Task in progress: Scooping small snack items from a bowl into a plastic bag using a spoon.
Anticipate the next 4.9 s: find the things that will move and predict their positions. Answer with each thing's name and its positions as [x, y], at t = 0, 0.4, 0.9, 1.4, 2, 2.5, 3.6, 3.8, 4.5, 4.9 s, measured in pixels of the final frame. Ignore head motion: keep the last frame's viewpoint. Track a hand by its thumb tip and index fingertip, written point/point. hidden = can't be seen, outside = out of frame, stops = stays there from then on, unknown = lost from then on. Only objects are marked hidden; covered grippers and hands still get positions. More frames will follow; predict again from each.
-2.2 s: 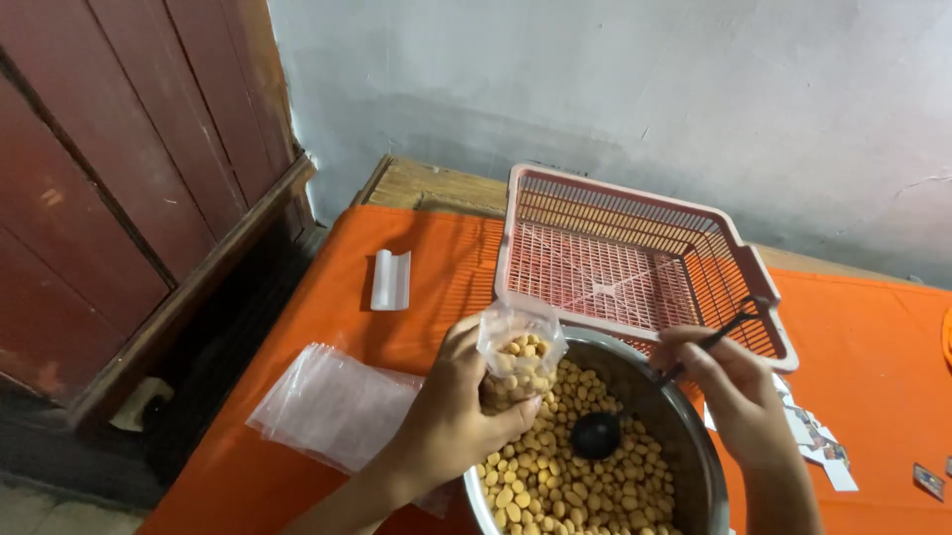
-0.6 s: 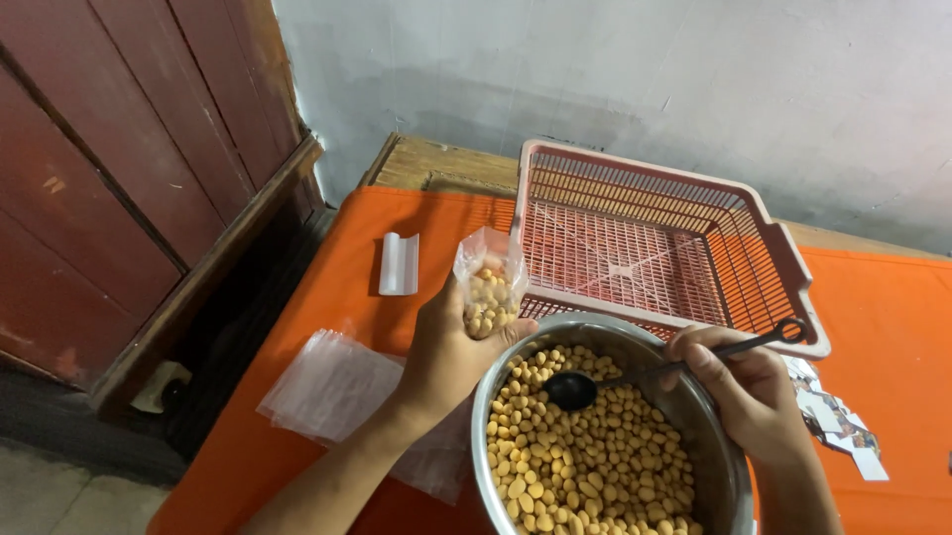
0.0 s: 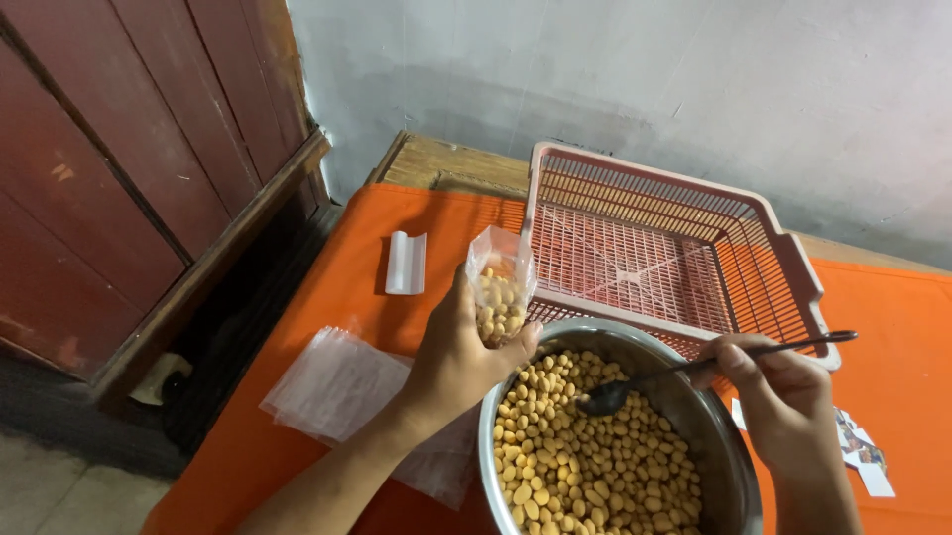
clear plastic bag of snacks: [500, 290] [517, 299] stops
black long-handled spoon: [711, 363] [704, 352] [698, 350] [704, 350] [749, 340] [689, 328] [696, 361] [708, 359] [710, 314] [732, 388]
left hand: [540, 330]/[493, 260] [548, 337]/[508, 253] [545, 332]/[517, 255] [548, 333]/[519, 258] [542, 334]/[517, 261] [542, 337]/[514, 257] [543, 335]/[514, 267] [541, 335]/[515, 267] [544, 338]/[521, 261] [541, 339]/[517, 276]
right hand: [727, 349]/[703, 352] [716, 339]/[696, 344] [718, 342]/[694, 338] [736, 340]/[705, 341] [796, 333]/[765, 330] [698, 352]/[667, 339] [709, 351]/[686, 353] [732, 350]/[700, 353] [719, 326]/[673, 323] [755, 364]/[715, 375]

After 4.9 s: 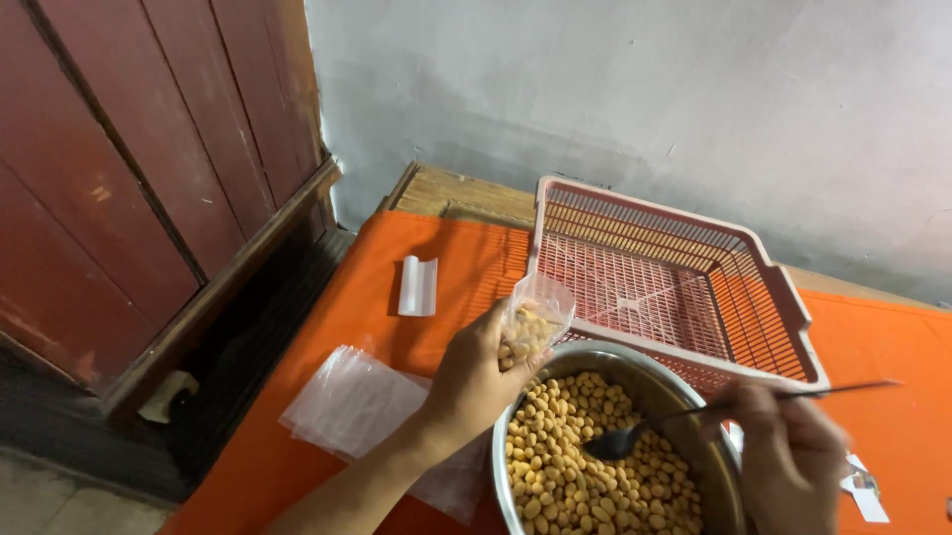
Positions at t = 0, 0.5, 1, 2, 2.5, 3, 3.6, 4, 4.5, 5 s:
black long-handled spoon: [729, 406] [719, 443] [689, 442] [681, 430] [678, 480] [708, 407] [725, 387] stops
right hand: [749, 383]/[713, 394] [722, 432]/[698, 430] [681, 441]/[666, 433] [676, 430]/[660, 418] [678, 478]/[661, 494] [715, 396]/[701, 395] [748, 371]/[717, 378] [739, 373]/[707, 380] stops

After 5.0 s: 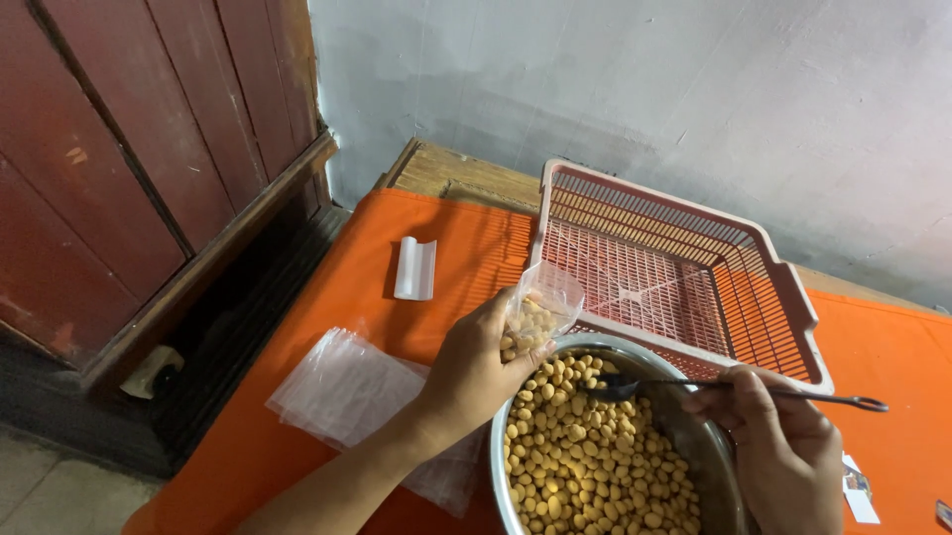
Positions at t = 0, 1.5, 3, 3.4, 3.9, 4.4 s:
black long-handled spoon: [732, 386] [745, 378] [712, 358] [773, 426] [733, 413] [747, 413]
right hand: [745, 374]/[714, 379] [762, 362]/[735, 369] [706, 359]/[668, 351] [789, 408]/[749, 411] [751, 405]/[723, 402] [772, 403]/[746, 399]

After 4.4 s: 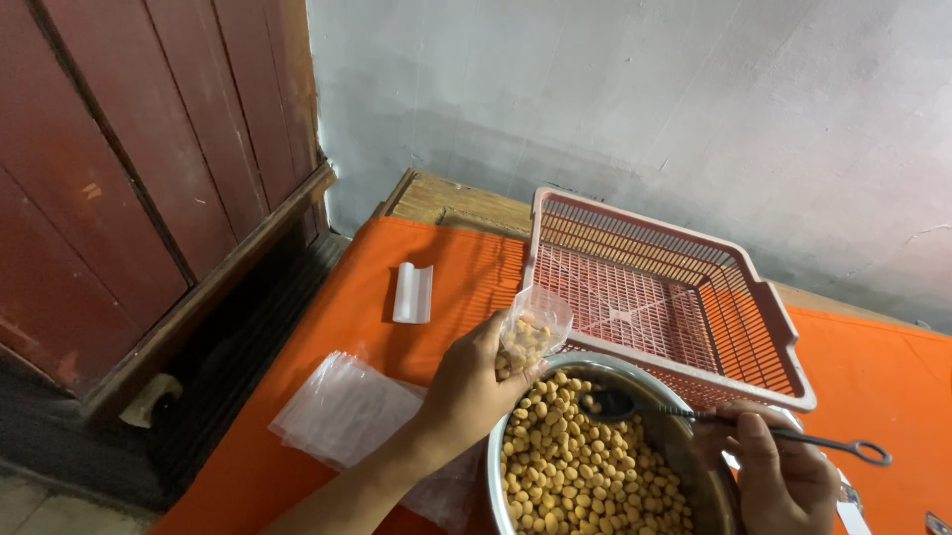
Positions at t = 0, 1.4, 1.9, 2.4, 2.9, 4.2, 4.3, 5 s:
black long-handled spoon: [729, 424] [703, 403] [716, 385] [710, 383] [755, 371] [692, 392] [694, 391] [728, 340]
right hand: [751, 413]/[728, 410] [706, 405]/[664, 394] [737, 371]/[708, 381] [740, 373]/[703, 377] [795, 379]/[764, 364] [703, 386]/[681, 382] [711, 384]/[685, 378] [741, 342]/[718, 332]

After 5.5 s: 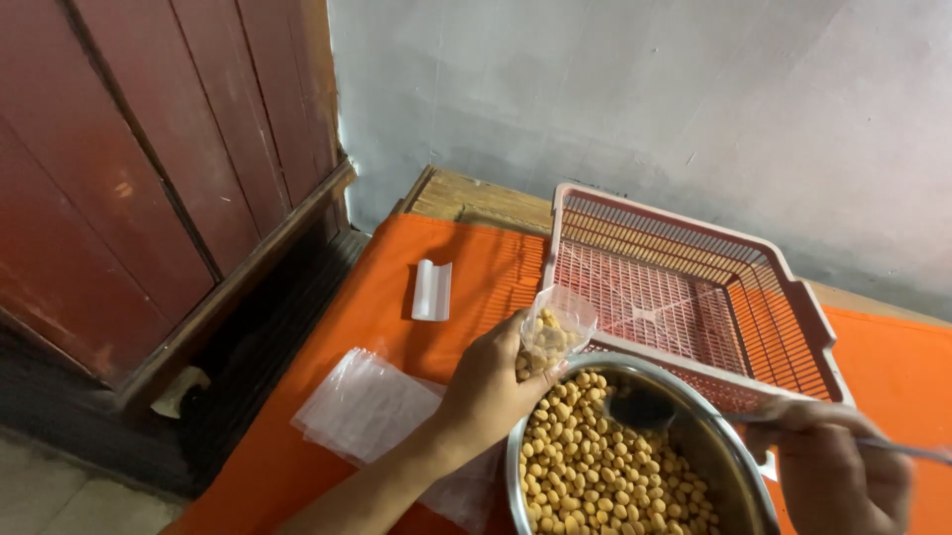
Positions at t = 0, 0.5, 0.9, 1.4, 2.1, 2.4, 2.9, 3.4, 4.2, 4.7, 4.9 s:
black long-handled spoon: [773, 422] [711, 435] [760, 412] [758, 400] [776, 360] [711, 378] [733, 410] [733, 391] [740, 393] [747, 395] [747, 397]
right hand: [802, 419]/[779, 424] [710, 429]/[697, 424] [777, 403]/[744, 399] [780, 390]/[741, 393] [827, 360]/[796, 356] [709, 395]/[678, 383] [758, 389]/[724, 402] [764, 375]/[733, 383] [780, 380]/[749, 381] [784, 388]/[754, 388] [785, 390]/[753, 391]

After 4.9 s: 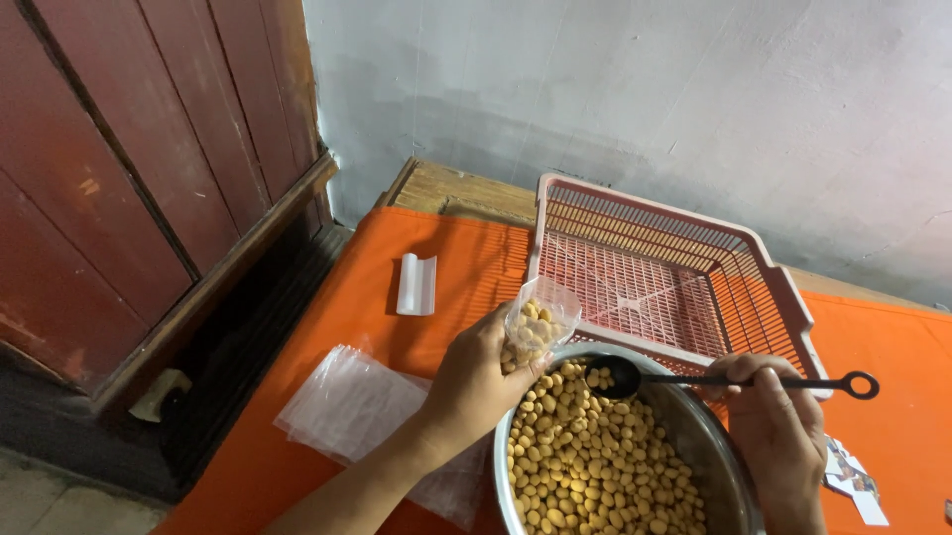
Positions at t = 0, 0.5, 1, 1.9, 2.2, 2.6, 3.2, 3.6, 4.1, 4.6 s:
clear plastic bag of snacks: [538, 325] [539, 324] [538, 326] [530, 329] [524, 327] [516, 329] [528, 324] stops
black long-handled spoon: [729, 382] [730, 380] [727, 381] [729, 377] [727, 374] [721, 376] [742, 374] [737, 376] [742, 377] [761, 372]
left hand: [551, 363]/[537, 307] [553, 361]/[539, 305] [555, 362]/[539, 302] [552, 357]/[534, 314] [548, 354]/[526, 313] [539, 356]/[521, 325] [552, 356]/[530, 318] [550, 356]/[535, 336] [554, 357]/[536, 322] [556, 356]/[538, 315]
right hand: [766, 374]/[734, 376] [766, 372]/[736, 373] [762, 370]/[733, 376] [762, 368]/[727, 366] [756, 365]/[722, 365] [761, 368]/[730, 363] [786, 362]/[753, 368] [776, 365]/[744, 369] [780, 365]/[747, 368] [807, 363]/[766, 365]

